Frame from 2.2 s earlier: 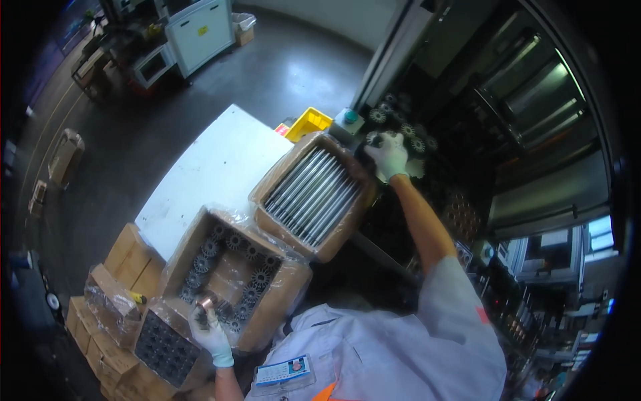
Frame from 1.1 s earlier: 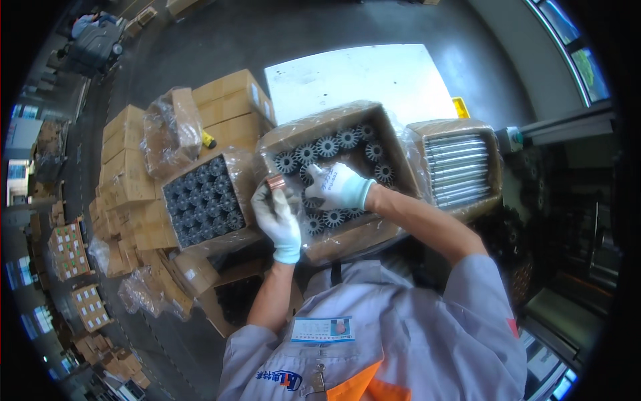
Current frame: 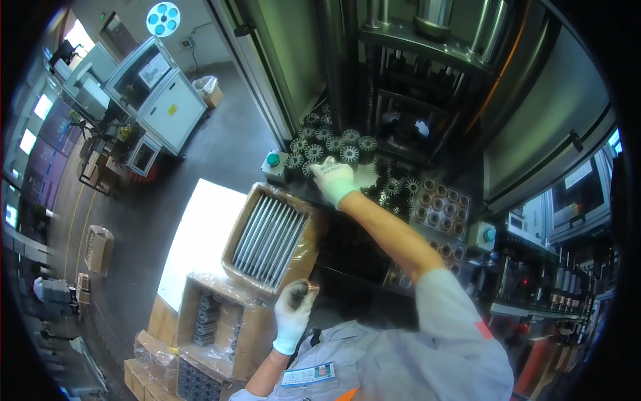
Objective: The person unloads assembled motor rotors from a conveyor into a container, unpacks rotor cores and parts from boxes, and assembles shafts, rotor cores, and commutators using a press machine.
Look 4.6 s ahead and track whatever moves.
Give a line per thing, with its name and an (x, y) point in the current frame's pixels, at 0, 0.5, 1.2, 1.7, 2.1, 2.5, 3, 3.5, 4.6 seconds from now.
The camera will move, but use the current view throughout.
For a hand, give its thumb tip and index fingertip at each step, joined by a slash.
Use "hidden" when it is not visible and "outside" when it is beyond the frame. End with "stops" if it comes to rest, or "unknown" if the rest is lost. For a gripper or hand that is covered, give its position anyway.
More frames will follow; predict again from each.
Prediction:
copper commutator: (312, 289) (324, 231) (383, 141) (388, 137) (392, 134) (396, 132) (406, 133) hidden hidden
slotted steel rotor core: (314, 171) (331, 176) (331, 176) (331, 176) (331, 176) (331, 176) (331, 176) (325, 182) (407, 103)
assembled motor rotor: hidden hidden (401, 141) (551, 275) hidden hidden hidden hidden hidden
black star-shaped end insulator: hidden hidden hidden hidden hidden hidden (410, 183) (419, 198) hidden
left hand: (312, 294)/(306, 288) (321, 237)/(321, 232) (382, 146)/(381, 140) (395, 135)/(395, 131) (397, 149)/(397, 133) (390, 143)/(390, 130) (308, 168)/(308, 149) (321, 191)/(329, 179) (408, 112)/(403, 97)
right hand: (316, 180)/(314, 173) (387, 144)/(405, 130) (393, 155)/(400, 142) (541, 275)/(552, 277) (537, 271)/(550, 263) (416, 222)/(417, 205) (407, 192)/(407, 189) (425, 205)/(423, 193) (422, 179)/(424, 169)

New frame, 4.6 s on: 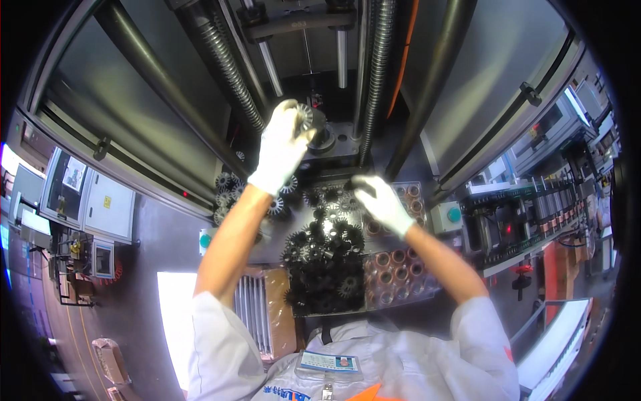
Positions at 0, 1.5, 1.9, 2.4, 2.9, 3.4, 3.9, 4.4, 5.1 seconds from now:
slotted steel rotor core: (307, 122) (318, 131) (318, 131) (318, 131) (318, 131) (318, 131) (318, 131) hidden hidden
black star-shaped end insulator: (352, 186) (326, 121) (312, 114) hidden hidden hidden hidden hidden hidden
steel shaft: hidden (253, 315) (238, 304) (295, 85) (295, 47) hidden hidden hidden hidden
copper commutator: hidden hidden hidden hidden hidden hidden (380, 275) (386, 284) outside
left hand: (312, 134)/(300, 121) (255, 305)/(256, 299) (249, 317)/(249, 313) (315, 108)/(317, 107) (314, 37)/(307, 60) (364, 256)/(368, 237) (380, 287)/(378, 279) (390, 293)/(378, 287) outside
right hand: (358, 194)/(356, 180) (332, 122)/(325, 111) (327, 113)/(314, 98) (375, 178)/(366, 161) (454, 279)/(452, 270) (461, 228)/(457, 217) (437, 264)/(432, 255) (409, 266)/(401, 258) (245, 374)/(233, 363)

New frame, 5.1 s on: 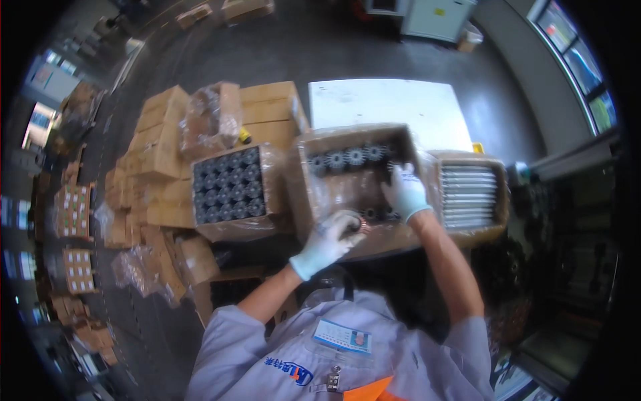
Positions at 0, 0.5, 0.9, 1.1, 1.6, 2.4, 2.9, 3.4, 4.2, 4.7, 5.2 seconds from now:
copper commutator: (363, 228) (362, 225) (360, 222) (358, 221) (383, 207) (473, 259) (508, 254) (507, 278) (515, 263) (555, 256) hidden
slotted steel rotor core: (393, 175) (382, 183) (372, 176) (363, 176) (474, 181) (527, 218) stops
assembled motor rotor: hidden hidden hidden hidden hidden hidden hidden hidden (559, 260) (516, 316) outside
left hand: (362, 237)/(355, 228) (365, 238)/(361, 227) (360, 233)/(353, 226) (351, 231)/(347, 223) (373, 212)/(371, 204) (457, 260)/(460, 251) (499, 250)/(496, 249) (501, 269)/(495, 271) (507, 260)/(500, 257) (550, 254)/(552, 250) (549, 254)/(551, 250)
right hand: (386, 184)/(397, 170) (389, 189)/(390, 175) (373, 184)/(367, 176) (360, 189)/(357, 175) (464, 192)/(475, 173) (524, 222)/(525, 209) (537, 265)/(545, 265) (549, 260)/(552, 270) (558, 250)/(562, 263) (513, 320)/(516, 320) outside

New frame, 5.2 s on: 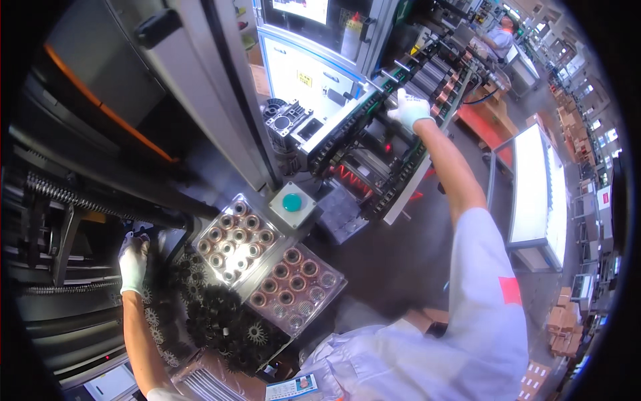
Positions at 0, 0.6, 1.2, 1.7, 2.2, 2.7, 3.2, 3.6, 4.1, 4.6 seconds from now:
copper commutator: hidden hidden (145, 239) (138, 250) (136, 255) hidden hidden hidden hidden hidden
slotted steel rotor core: (171, 362) (171, 362) (171, 362) (171, 362) (171, 362) (175, 359) (172, 370) (143, 352) (97, 269) (104, 237)
black star-shaped end insulator: hidden hidden hidden hidden hidden (196, 323) (164, 290) (118, 229) hidden hidden
left hand: (144, 243)/(139, 244) (152, 232)/(144, 232) (161, 249)/(148, 236) (152, 259)/(146, 242) (159, 378)/(140, 367) (188, 362)/(175, 355) (190, 373)/(176, 373) (162, 353)/(147, 358) (110, 270)/(96, 271) (104, 236)/(93, 225)
right hand: (389, 115)/(401, 97) (340, 182)/(332, 160) (269, 288)/(255, 275) (240, 330)/(226, 317) (206, 309)/(197, 299) (203, 321)/(192, 315) (174, 288)/(163, 284) (118, 225)/(110, 209) (157, 261)/(148, 245) (207, 289)/(201, 280)

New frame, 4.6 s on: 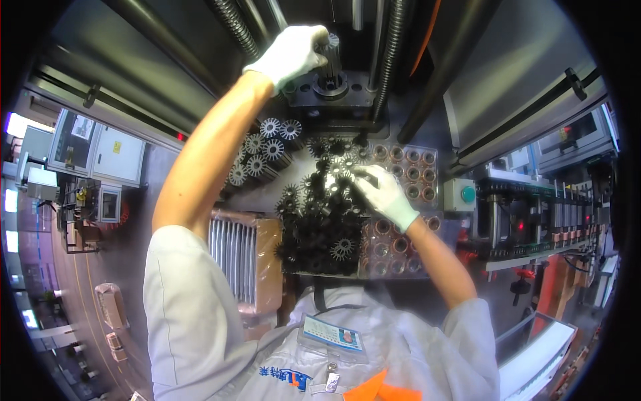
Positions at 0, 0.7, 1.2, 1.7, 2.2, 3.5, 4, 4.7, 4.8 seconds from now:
slotted steel rotor core: (327, 58) (325, 77) (325, 77) (325, 77) (325, 77) (325, 77) hidden hidden hidden
black star-shaped end insulator: (347, 174) (283, 201) (316, 184) (336, 100) (332, 58) hidden hidden hidden hidden
steel shaft: hidden hidden hidden (239, 243) (238, 261) outside hidden hidden hidden
left hand: (325, 57)/(324, 41) (233, 221)/(230, 204) (259, 236)/(255, 227) (245, 240)/(239, 230) (245, 274)/(247, 271) (316, 23)/outside (187, 304)/(179, 289) (209, 392)/(204, 399) (207, 386)/(205, 393)
right hand: (358, 181)/(355, 170) (290, 202)/(289, 195) (329, 191)/(320, 180) (344, 107)/(338, 93) (345, 60)/(335, 50) (484, 200)/(488, 181) (480, 185)/(477, 171) (228, 379)/(215, 374) (213, 394)/(206, 390)

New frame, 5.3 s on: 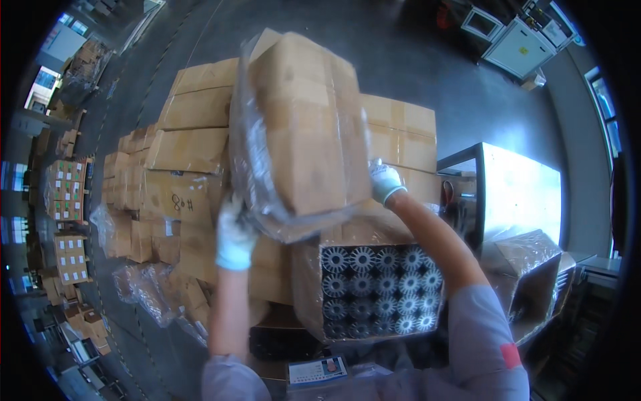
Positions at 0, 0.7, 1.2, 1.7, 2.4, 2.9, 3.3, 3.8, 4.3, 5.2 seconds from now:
empty plastic-lined cardboard box: (301, 135) (306, 139) (308, 139) (315, 145) (330, 139) (319, 137) (332, 149) (367, 169) (381, 371) outside
yellow utility knife: (351, 157) (316, 99) (306, 99) (387, 213) (398, 191) (403, 179) (403, 179) hidden hidden hidden
left hand: (240, 191)/(253, 180) (308, 160)/(273, 161) (314, 163)/(279, 166) (308, 160)/(273, 163) (313, 182)/(326, 137) (263, 193)/(273, 179) (342, 98)/(334, 95) (472, 259)/(474, 250) (366, 347)/(378, 325) (300, 395)/(298, 394)
right hand: (361, 181)/(367, 163) (326, 114)/(322, 91) (319, 117)/(316, 97) (400, 228)/(383, 213) (349, 142)/(352, 114) (344, 151)/(346, 124) (350, 188)/(369, 146) (482, 159)/(473, 136) (454, 235)/(455, 216) (394, 320)/(396, 304)

